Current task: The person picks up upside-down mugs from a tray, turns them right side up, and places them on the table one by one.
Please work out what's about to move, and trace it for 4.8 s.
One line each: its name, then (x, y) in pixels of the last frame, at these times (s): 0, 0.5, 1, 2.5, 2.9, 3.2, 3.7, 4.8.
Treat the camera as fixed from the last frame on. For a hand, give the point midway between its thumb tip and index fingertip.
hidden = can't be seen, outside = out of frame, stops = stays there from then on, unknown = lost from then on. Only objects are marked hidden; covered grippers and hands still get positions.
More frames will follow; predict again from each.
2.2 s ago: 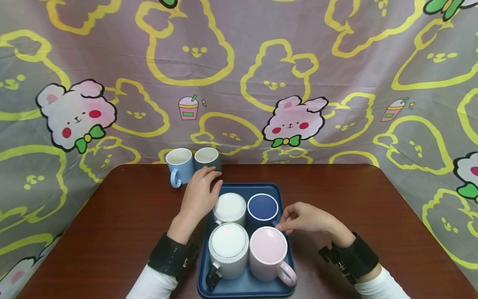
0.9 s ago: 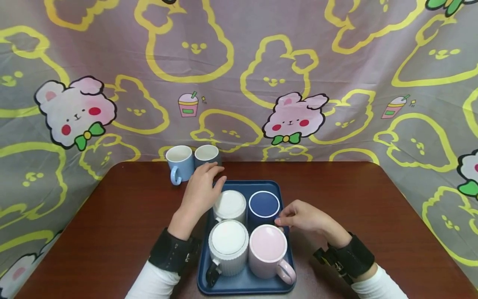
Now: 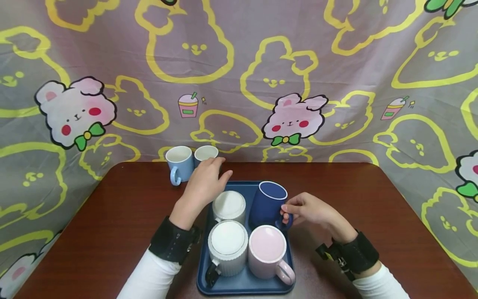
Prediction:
dark blue mug: (268, 203) (268, 191) (267, 172) (267, 142) (267, 138) (268, 137) (267, 135) (264, 132)
left hand: (219, 165) (224, 164) (233, 161) (249, 167) (251, 160) (249, 153) (248, 150) (245, 141)
right hand: (270, 210) (270, 196) (268, 181) (268, 157) (266, 155) (264, 153) (262, 155) (260, 152)

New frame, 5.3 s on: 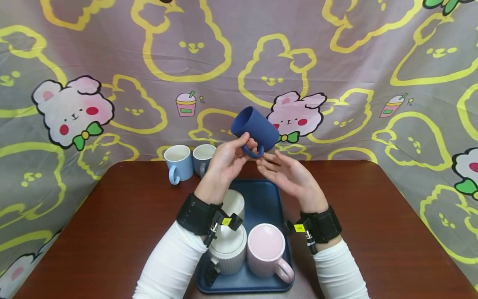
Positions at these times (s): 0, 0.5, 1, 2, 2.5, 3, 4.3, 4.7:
dark blue mug: (255, 130) (243, 131) (237, 132) (231, 141) (229, 146) (229, 150) (231, 157) (231, 158)
left hand: (238, 136) (231, 135) (226, 135) (219, 144) (218, 149) (219, 154) (221, 163) (222, 165)
right hand: (256, 151) (265, 159) (274, 169) (282, 180) (290, 182) (298, 182) (310, 186) (310, 186)

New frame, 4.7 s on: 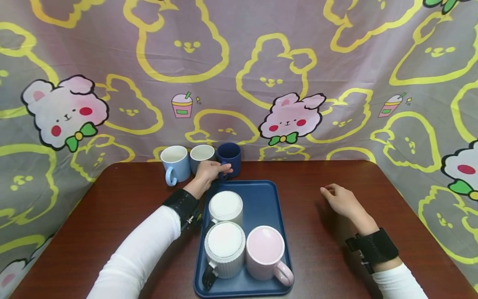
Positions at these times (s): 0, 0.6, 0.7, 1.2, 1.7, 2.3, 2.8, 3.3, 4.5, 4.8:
left hand: (220, 166) (220, 166) (219, 165) (208, 163) (206, 169) (202, 184) (198, 193) (202, 213) (205, 222) (204, 223)

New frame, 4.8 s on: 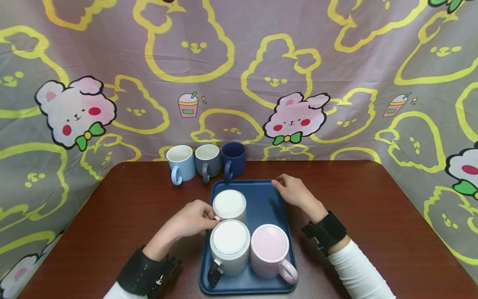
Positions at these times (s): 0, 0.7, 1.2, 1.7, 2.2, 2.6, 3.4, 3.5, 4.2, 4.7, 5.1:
white ribbed mug with black handle: (230, 206) (232, 205) (230, 194) (229, 174) (232, 161) (238, 152) (249, 136) (251, 134) (262, 125) (266, 121) (268, 119)
left hand: (209, 221) (209, 217) (209, 203) (209, 187) (214, 174) (220, 167) (229, 152) (231, 150) (241, 144) (246, 141) (248, 140)
right hand: (263, 179) (257, 177) (255, 177) (251, 176) (249, 174) (246, 172) (246, 162) (246, 161) (253, 151) (259, 145) (260, 144)

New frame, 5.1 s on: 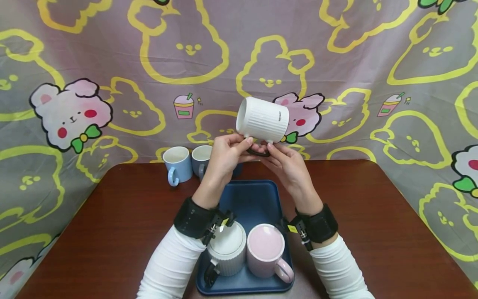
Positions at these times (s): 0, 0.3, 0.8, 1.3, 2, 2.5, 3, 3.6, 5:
white ribbed mug with black handle: (263, 120) (262, 120) (262, 122) (263, 123) (265, 123) (275, 121) (281, 122) (279, 128) (264, 147)
left hand: (243, 141) (244, 141) (242, 142) (244, 145) (247, 147) (236, 149) (224, 157) (222, 169) unknown
right hand: (256, 144) (255, 146) (257, 145) (261, 144) (266, 143) (274, 141) (276, 141) (269, 143) (252, 157)

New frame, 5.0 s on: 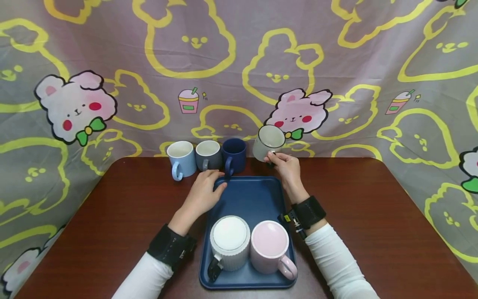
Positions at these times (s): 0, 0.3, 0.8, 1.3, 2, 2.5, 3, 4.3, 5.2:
white ribbed mug with black handle: (269, 144) (267, 146) (265, 148) (263, 151) (261, 153) stops
right hand: (257, 154) (255, 155) (253, 156) (252, 158) (250, 159) (248, 161) (247, 161) (245, 163) (257, 166)

